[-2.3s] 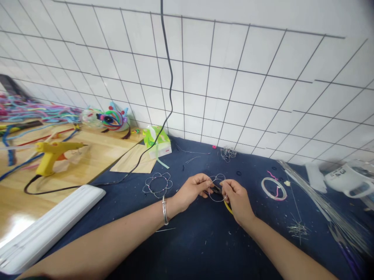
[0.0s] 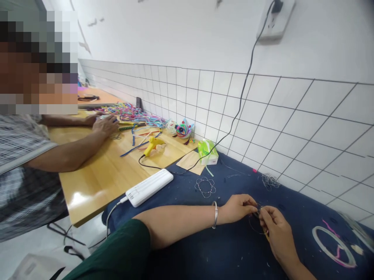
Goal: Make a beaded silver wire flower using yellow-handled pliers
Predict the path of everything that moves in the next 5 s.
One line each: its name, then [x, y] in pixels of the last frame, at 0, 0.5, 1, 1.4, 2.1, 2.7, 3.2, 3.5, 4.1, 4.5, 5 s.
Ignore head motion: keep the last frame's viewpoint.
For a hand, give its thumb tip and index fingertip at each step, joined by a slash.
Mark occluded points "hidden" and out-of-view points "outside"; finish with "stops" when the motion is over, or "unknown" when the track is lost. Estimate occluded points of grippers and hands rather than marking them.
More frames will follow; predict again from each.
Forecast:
partly made silver wire flower ring: [257, 221] [252, 219] [252, 219] [252, 218] [251, 216] [255, 216] [254, 217] [252, 211] [252, 215] [252, 218] [250, 222]
left hand: [258, 210]/[259, 207] [256, 208]/[258, 207] [259, 210]/[258, 207] [260, 213]/[258, 211] [258, 211]/[258, 203] [256, 201]/[257, 205] [261, 208]/[258, 211] [257, 201]/[256, 205] [258, 203]/[256, 206] [258, 207]/[257, 210] [256, 208]/[256, 210]

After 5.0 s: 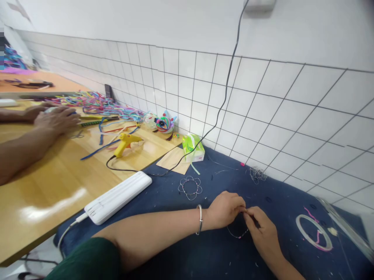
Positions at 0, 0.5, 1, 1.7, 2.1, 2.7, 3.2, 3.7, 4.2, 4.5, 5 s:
partly made silver wire flower ring: [238, 225] [238, 222] [239, 221] [241, 217] [240, 217] [241, 221] [240, 217] stops
right hand: [247, 216]/[245, 219] [247, 213]/[245, 209] [248, 213]/[246, 216] [251, 211]/[250, 214] [253, 212]/[251, 216] [252, 213]/[252, 218] [253, 212]/[251, 216] [251, 212]/[250, 215] [252, 212]/[250, 215] [254, 212]/[251, 215] [254, 211]/[250, 211]

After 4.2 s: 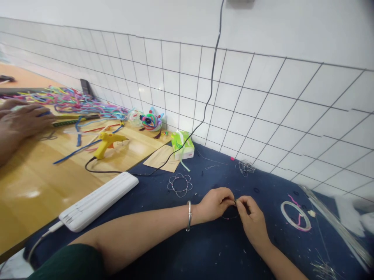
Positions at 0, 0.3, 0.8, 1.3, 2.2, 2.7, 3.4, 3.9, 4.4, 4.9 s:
partly made silver wire flower ring: [229, 209] [230, 209] [229, 207] [226, 201] [235, 205] [233, 207] [233, 201] [234, 202] [237, 202] [235, 205]
left hand: [231, 201]/[234, 203] [231, 201]/[234, 203] [231, 197]/[232, 199] [230, 191]/[228, 192] [230, 196]/[232, 194] [230, 193]/[229, 197] [229, 187]/[229, 191] [232, 195]/[231, 198] [232, 203]/[233, 207] [232, 196]/[231, 196]
right hand: [239, 203]/[237, 205] [240, 203]/[238, 205] [240, 201]/[237, 201] [238, 199]/[238, 190] [243, 198]/[243, 190] [241, 201]/[240, 192] [240, 200]/[238, 194] [239, 203]/[235, 198] [242, 202]/[237, 200] [244, 200]/[240, 199]

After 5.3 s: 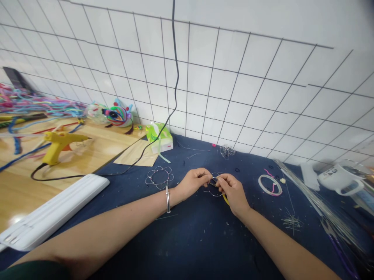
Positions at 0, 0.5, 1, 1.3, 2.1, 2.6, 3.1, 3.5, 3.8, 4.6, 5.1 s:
partly made silver wire flower ring: [214, 185] [214, 185] [209, 184] [198, 160] [169, 136] [187, 158] [187, 164] [182, 162] [182, 162] [179, 172] [203, 178]
short silver wire piece: hidden hidden hidden hidden hidden hidden hidden hidden hidden [185, 172] [208, 170]
left hand: [212, 176]/[211, 181] [212, 176]/[212, 180] [208, 170]/[207, 175] [193, 151]/[194, 155] [165, 120]/[166, 126] [185, 146]/[186, 151] [180, 156]/[182, 160] [175, 154]/[177, 158] [175, 154]/[177, 157] [179, 158]/[182, 162] [202, 166]/[202, 170]
right hand: [221, 179]/[218, 180] [221, 180]/[218, 181] [222, 177]/[216, 177] [230, 184]/[227, 185] [164, 201]/[164, 195] [165, 200]/[167, 201] [173, 191]/[174, 192] [166, 201]/[169, 201] [170, 197]/[173, 198] [193, 170]/[193, 173] [218, 167]/[216, 169]

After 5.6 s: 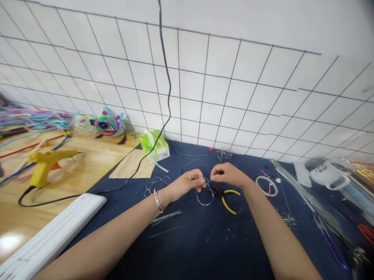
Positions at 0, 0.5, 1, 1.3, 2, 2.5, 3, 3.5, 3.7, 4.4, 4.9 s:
partly made silver wire flower ring: [205, 193] [203, 196] [200, 198] [198, 198] [198, 199] [196, 194] [195, 192] stops
yellow-handled pliers: [225, 196] [225, 196] [225, 196] [225, 196] [225, 196] [225, 196] [223, 199] [223, 191] [221, 188] [218, 184] [217, 184]
short silver wire piece: [208, 182] [207, 185] [206, 185] [206, 184] [205, 184] [201, 173] [198, 171] [196, 171] [195, 175] [188, 160] [196, 169]
left hand: [205, 182]/[203, 182] [204, 183]/[208, 183] [205, 185]/[207, 185] [205, 185]/[208, 185] [205, 189]/[206, 186] [201, 181]/[202, 179] [199, 180]/[201, 176] [200, 180]/[199, 178] [199, 181]/[200, 181] [193, 166]/[194, 168] [199, 173]/[199, 173]
right hand: [214, 179]/[213, 179] [212, 179]/[211, 180] [212, 179]/[211, 180] [212, 179]/[211, 180] [211, 180]/[210, 181] [214, 176]/[214, 173] [228, 209]/[222, 194] [228, 203]/[223, 193] [224, 198]/[221, 185] [220, 188]/[217, 179] [217, 191]/[216, 180]

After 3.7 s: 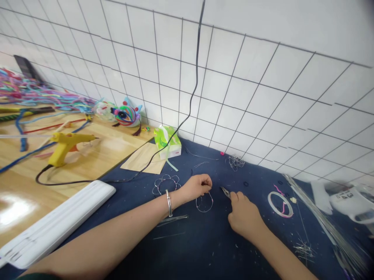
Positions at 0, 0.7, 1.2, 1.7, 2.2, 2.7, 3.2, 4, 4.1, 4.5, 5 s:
short silver wire piece: [207, 180] [202, 163] [210, 175] [212, 178] [212, 179] [214, 179] [214, 179] [213, 178] [214, 178] [215, 189] [216, 189]
left hand: [210, 188]/[211, 187] [207, 171]/[207, 172] [213, 180]/[213, 179] [215, 183]/[214, 183] [215, 184]/[214, 185] [214, 187]/[215, 186] [215, 188]/[215, 187] [213, 187]/[214, 187] [212, 187]/[214, 187] [214, 188]/[215, 191] [215, 188]/[217, 191]
right hand: [235, 210]/[232, 196] [231, 199]/[228, 188] [229, 202]/[229, 190] [229, 203]/[228, 192] [227, 205]/[229, 193] [227, 205]/[229, 194] [228, 204]/[228, 194] [225, 207]/[226, 196] stops

